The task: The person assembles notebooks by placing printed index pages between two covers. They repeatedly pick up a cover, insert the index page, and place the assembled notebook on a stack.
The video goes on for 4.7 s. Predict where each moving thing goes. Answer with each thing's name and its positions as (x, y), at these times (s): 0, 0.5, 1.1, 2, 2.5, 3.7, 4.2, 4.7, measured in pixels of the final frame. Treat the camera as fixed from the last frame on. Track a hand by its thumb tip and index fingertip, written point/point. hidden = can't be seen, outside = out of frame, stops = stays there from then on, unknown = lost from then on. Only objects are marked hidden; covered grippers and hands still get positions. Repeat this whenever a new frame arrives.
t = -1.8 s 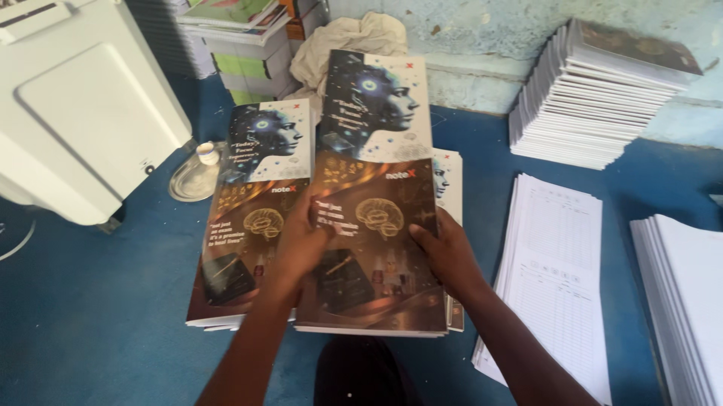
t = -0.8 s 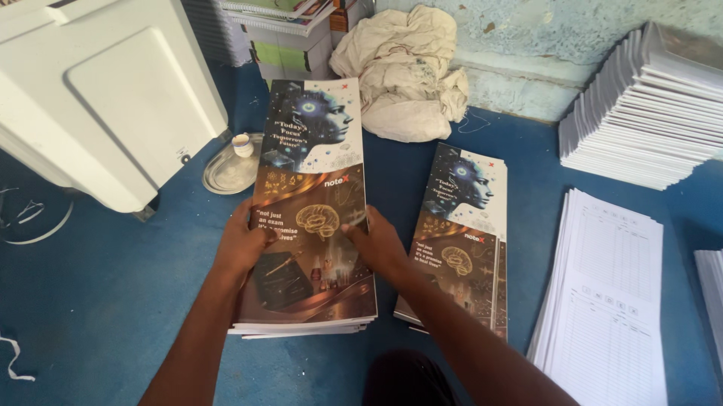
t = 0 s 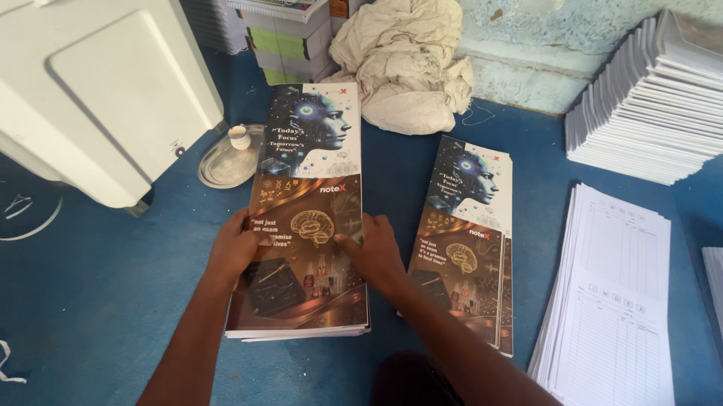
folded printed index sheet: (616, 288) (616, 288) (616, 288) (616, 288) (619, 319) (617, 319) (620, 318) (628, 316)
left hand: (272, 237)/(262, 209) (276, 237)/(271, 206) (293, 221)/(278, 193) (577, 331)/(593, 318) (587, 390)/(603, 386) outside outside outside/(618, 397)
right hand: (338, 237)/(354, 225) (336, 231)/(350, 212) (431, 230)/(422, 233) (645, 377)/(635, 370) outside outside outside outside

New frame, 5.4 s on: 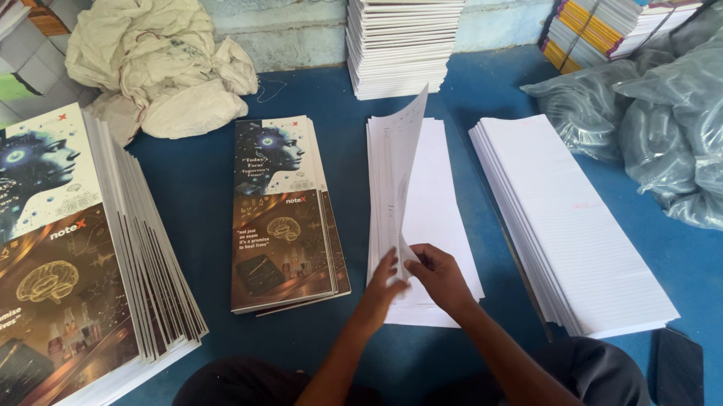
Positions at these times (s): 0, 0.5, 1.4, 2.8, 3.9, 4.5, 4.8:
folded printed index sheet: (398, 197) (389, 204) (394, 210) (398, 221) (402, 217) stops
left hand: (413, 283)/(394, 250) (388, 252)/(374, 243) (324, 258)/(322, 262) (324, 267)/(312, 257) (365, 261)/(361, 251) (340, 271)/(329, 257) (337, 278)/(310, 264)
right hand: (407, 263)/(402, 257) (379, 288)/(378, 271) (430, 294)/(436, 263) (455, 285)/(462, 263) (531, 246)/(544, 233) (532, 224)/(570, 221) (543, 230)/(598, 232)

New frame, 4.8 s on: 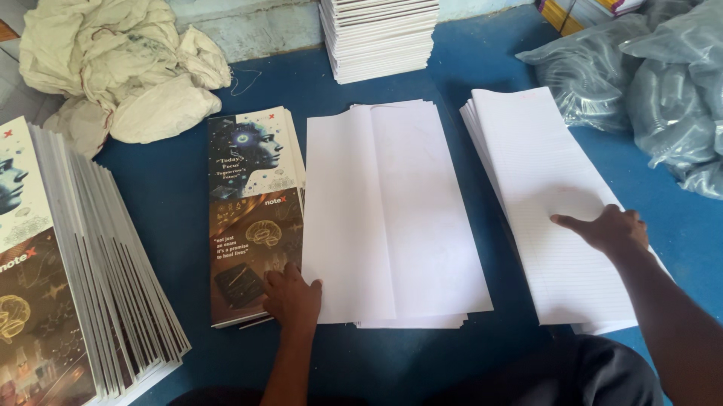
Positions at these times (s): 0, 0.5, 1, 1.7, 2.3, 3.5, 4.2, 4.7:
folded printed index sheet: (386, 211) (385, 208) (383, 208) (374, 212) (416, 222) (404, 227) stops
folded set of ruled pages: (556, 200) (556, 198) (560, 197) (469, 196) (451, 224) hidden hidden hidden
left hand: (320, 284)/(290, 270) (314, 283)/(291, 267) (318, 265)/(317, 254) (336, 268)/(332, 233) (382, 276)/(385, 254) (353, 228)/(362, 226) (355, 230)/(372, 230) (353, 229)/(370, 229)
right hand: (541, 219)/(604, 217) (553, 217)/(587, 224) (586, 199)/(585, 190) (493, 203)/(501, 190) (452, 231)/(458, 220) (438, 246)/(431, 236) stops

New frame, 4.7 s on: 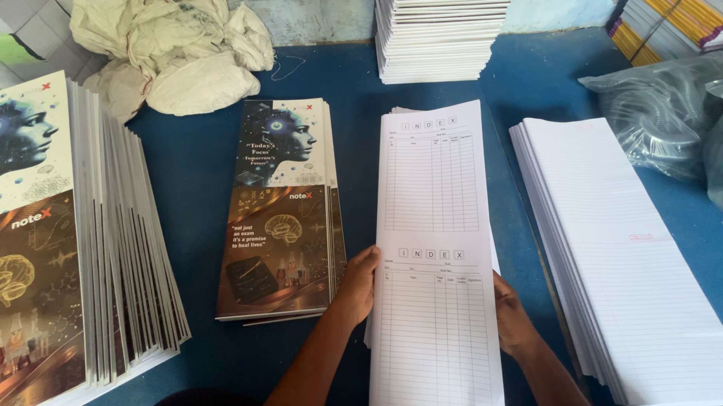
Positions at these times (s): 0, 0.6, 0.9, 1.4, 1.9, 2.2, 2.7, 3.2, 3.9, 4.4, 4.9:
folded printed index sheet: (435, 250) (434, 256) (432, 258) (428, 273) (427, 274) (424, 274) (440, 250) (450, 250) stops
left hand: (377, 246)/(395, 248) (398, 260)/(400, 257) (402, 267)/(398, 256) (397, 269)/(396, 259) (394, 269)/(393, 262) (394, 273)/(393, 265) (404, 271)/(398, 255) (413, 306)/(404, 289) (418, 300)/(403, 300) (396, 287)/(384, 300) (330, 283)/(302, 261)
right hand: (472, 285)/(467, 265) (465, 284)/(459, 270) (463, 287)/(463, 266) (493, 278)/(477, 287) (499, 285)/(468, 303) (448, 318)/(458, 316) (464, 304)/(470, 292) (468, 297)/(481, 285) (469, 298)/(480, 283) (470, 300)/(481, 284) (471, 305)/(477, 287)

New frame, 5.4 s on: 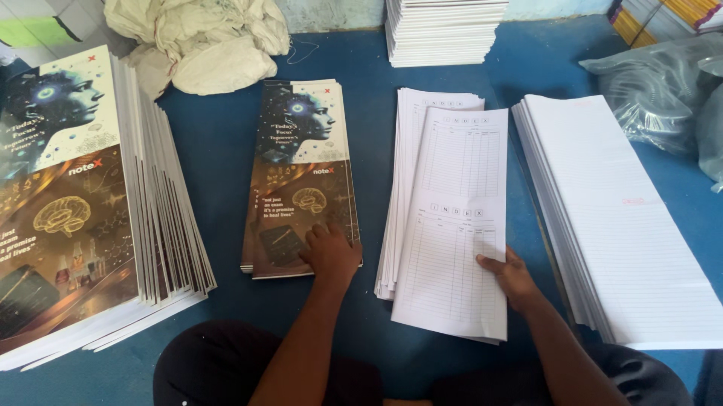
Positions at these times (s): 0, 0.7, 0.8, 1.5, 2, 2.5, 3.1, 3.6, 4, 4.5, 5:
folded printed index sheet: (456, 218) (456, 217) (456, 216) (457, 213) (490, 206) (534, 192) (583, 164) (547, 171) (499, 195) stops
folded noteX notebook cover: (303, 176) (307, 173) (309, 167) (316, 150) (369, 153) (415, 186) (417, 191) (412, 186) (421, 192) (436, 196) (432, 206)
left hand: (357, 246)/(326, 223) (350, 216)/(338, 226) (346, 209)/(335, 220) (320, 187)/(318, 189) (383, 208)/(377, 215) (437, 252)/(427, 266) (438, 244)/(435, 255) (443, 247)/(442, 255) (454, 264)/(446, 273) (475, 279)/(465, 282) (394, 212)/(383, 200)
right hand: (478, 257)/(484, 245) (478, 258)/(486, 247) (478, 258)/(486, 245) (478, 254)/(485, 240) (508, 255)/(521, 234) (551, 243)/(561, 223) (609, 215)/(615, 192) (565, 216)/(575, 200) (502, 237)/(506, 223) (486, 243)/(487, 225) (488, 242)/(486, 224)

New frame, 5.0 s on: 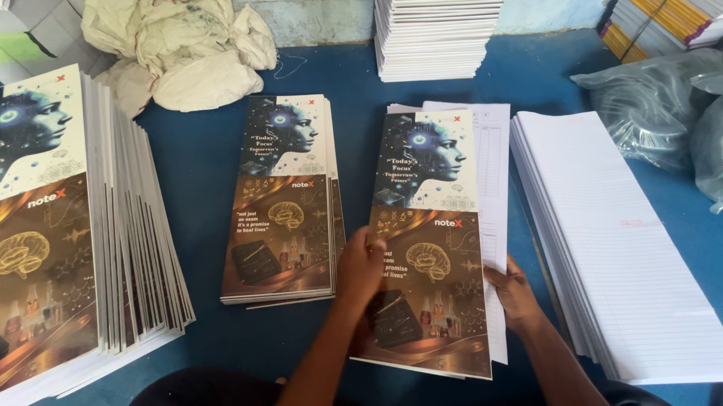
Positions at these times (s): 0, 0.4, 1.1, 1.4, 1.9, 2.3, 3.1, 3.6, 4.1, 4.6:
left hand: (383, 241)/(371, 226) (365, 235)/(372, 223) (368, 231)/(375, 221) (368, 233)/(375, 222) (372, 232)/(379, 221) (374, 232)/(381, 222) (386, 245)/(382, 228) (386, 246)/(381, 228) (388, 244)/(382, 231) (401, 256)/(381, 229)
right hand: (483, 269)/(479, 249) (471, 275)/(469, 251) (488, 271)/(470, 255) (471, 284)/(466, 257) (468, 284)/(464, 273) (468, 290)/(466, 274) (462, 287)/(460, 267) (468, 286)/(465, 268) (463, 275)/(462, 274) (457, 280)/(459, 273)

